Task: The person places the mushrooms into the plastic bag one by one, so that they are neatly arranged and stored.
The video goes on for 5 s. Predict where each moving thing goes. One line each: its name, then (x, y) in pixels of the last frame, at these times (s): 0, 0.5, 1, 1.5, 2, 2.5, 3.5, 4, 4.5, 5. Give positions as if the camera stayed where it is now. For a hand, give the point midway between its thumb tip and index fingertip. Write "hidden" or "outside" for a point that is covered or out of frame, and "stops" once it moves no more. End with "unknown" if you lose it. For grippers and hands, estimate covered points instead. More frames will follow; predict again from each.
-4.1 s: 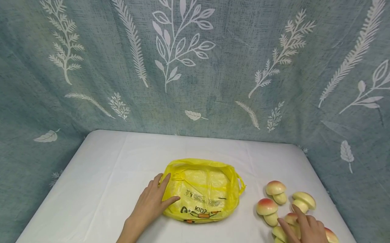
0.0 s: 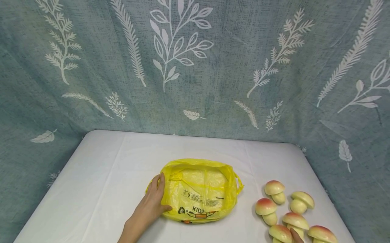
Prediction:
cream and red mushroom: hidden hidden (276, 231) (268, 221) (257, 212) (249, 203) (234, 188) (230, 182) (224, 179) (220, 177)

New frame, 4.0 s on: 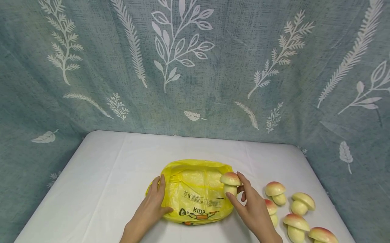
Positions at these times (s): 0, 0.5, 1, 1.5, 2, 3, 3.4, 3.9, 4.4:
cream and red mushroom: (230, 183) (224, 179) (220, 178) stops
right hand: (235, 180) (229, 177) (225, 175) stops

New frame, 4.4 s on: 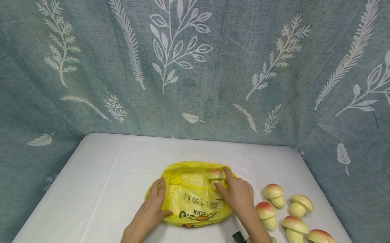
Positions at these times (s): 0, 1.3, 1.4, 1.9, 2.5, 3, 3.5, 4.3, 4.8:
right hand: (222, 174) (261, 186) (263, 189) (269, 203) (267, 208) stops

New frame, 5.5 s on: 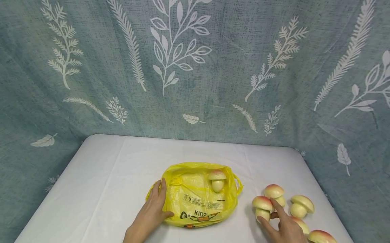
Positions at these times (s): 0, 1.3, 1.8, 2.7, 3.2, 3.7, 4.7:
cream and red mushroom: (263, 208) (241, 192) (227, 187) (208, 181) (201, 181) stops
right hand: (265, 203) (244, 190) (231, 185) (212, 178) (206, 178) stops

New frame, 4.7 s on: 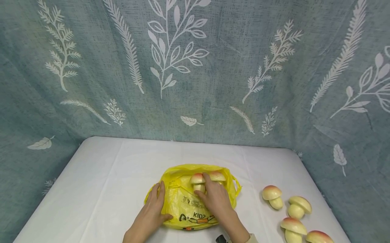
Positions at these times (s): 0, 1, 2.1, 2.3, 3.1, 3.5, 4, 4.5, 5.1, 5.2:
right hand: (203, 179) (203, 179) (212, 178) (218, 177) (254, 178) (270, 184) (272, 190) (275, 190) (278, 190) (278, 190)

